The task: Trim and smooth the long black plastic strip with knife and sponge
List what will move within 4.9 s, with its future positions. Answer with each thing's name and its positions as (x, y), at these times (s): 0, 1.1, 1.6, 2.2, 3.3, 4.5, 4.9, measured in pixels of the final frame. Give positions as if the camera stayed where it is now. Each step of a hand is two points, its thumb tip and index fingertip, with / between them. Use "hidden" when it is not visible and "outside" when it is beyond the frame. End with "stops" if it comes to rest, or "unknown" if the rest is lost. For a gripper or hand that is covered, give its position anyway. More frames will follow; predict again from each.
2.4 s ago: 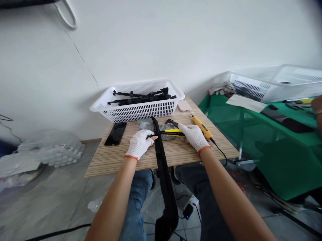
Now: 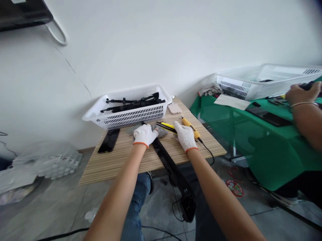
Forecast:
long black plastic strip: (169, 164) (144, 170) (144, 172) stops
yellow utility knife: (168, 127) (163, 134) stops
left hand: (157, 129)/(149, 130) (142, 133)/(143, 131) (143, 142)/(146, 137) (144, 142)/(144, 136) (145, 141)/(145, 136) (143, 143)/(143, 143) (114, 140)/(108, 136)
right hand: (174, 122)/(173, 131) (167, 128)/(170, 138) (167, 128)/(170, 138) (166, 129)/(170, 139) (168, 129)/(167, 133) (163, 138)/(164, 138) (164, 137)/(165, 137)

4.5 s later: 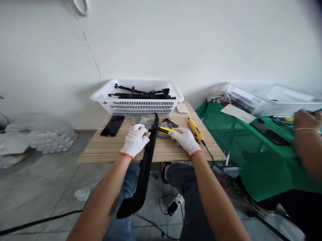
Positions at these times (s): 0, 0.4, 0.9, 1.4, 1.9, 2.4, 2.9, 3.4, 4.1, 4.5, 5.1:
left hand: (147, 135)/(146, 134) (118, 125)/(112, 120) (122, 123)/(109, 122) unknown

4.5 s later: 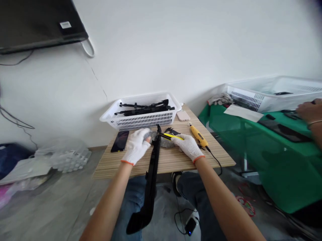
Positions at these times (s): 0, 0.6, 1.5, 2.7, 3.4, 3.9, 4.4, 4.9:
long black plastic strip: (152, 174) (152, 174) (152, 174) (159, 170) (156, 155) (155, 153) (157, 149) (153, 150)
yellow utility knife: (172, 137) (172, 142) (170, 141) (177, 133) (172, 143) (172, 143) (173, 140) (179, 134)
left hand: (146, 139)/(144, 131) (144, 137)/(138, 133) (127, 138)/(121, 130) (158, 142)/(159, 136) (144, 131)/(143, 127) (148, 131)/(146, 134) (158, 145)/(152, 127) (156, 144)/(153, 132)
right hand: (171, 139)/(172, 140) (172, 142)/(173, 143) (171, 141)/(172, 143) (182, 135)/(183, 139) (173, 145)/(172, 144) (172, 147)/(170, 143) (174, 143)/(173, 141) (179, 138)/(178, 138)

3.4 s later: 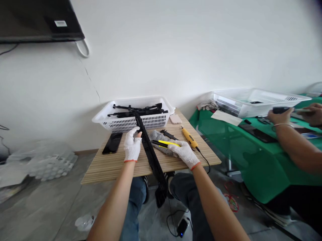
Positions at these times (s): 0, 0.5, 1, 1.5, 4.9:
long black plastic strip: (151, 155) (151, 153) (152, 150) (149, 150) (155, 146)
yellow utility knife: (167, 144) (166, 144) (168, 141) (173, 136) (160, 140)
left hand: (140, 132)/(138, 128) (143, 132)/(141, 135) (153, 146)/(147, 129) (151, 145)/(148, 134) unknown
right hand: (167, 146)/(166, 145) (166, 147)/(165, 144) (168, 143)/(167, 142) (173, 138)/(172, 139) (155, 149)/(158, 147)

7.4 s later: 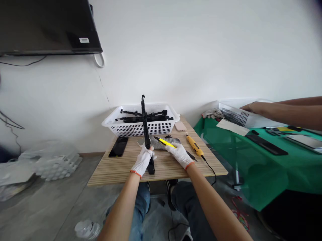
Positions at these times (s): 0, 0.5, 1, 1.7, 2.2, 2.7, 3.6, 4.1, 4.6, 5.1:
long black plastic strip: (146, 134) (151, 135) (151, 135) (151, 136) (152, 136) (153, 136) (153, 136) (151, 139) stops
left hand: (154, 147)/(151, 142) (155, 146)/(153, 143) (152, 146)/(151, 142) (152, 147)/(151, 143) (153, 147)/(151, 143) (153, 147)/(153, 145) (151, 148)/(152, 147) (149, 150)/(149, 147) stops

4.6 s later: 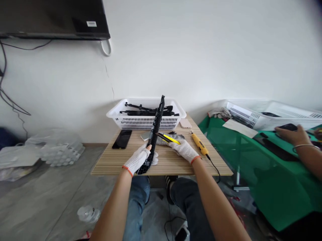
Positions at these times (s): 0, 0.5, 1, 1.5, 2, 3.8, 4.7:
long black plastic strip: (155, 134) (156, 133) (156, 133) (156, 132) (158, 127) (157, 124) (156, 124)
left hand: (153, 144)/(153, 142) (153, 145)/(153, 143) (152, 144)/(153, 143) (157, 149)/(155, 144) (164, 157)/(152, 135) (162, 149)/(149, 133) (159, 147)/(156, 140)

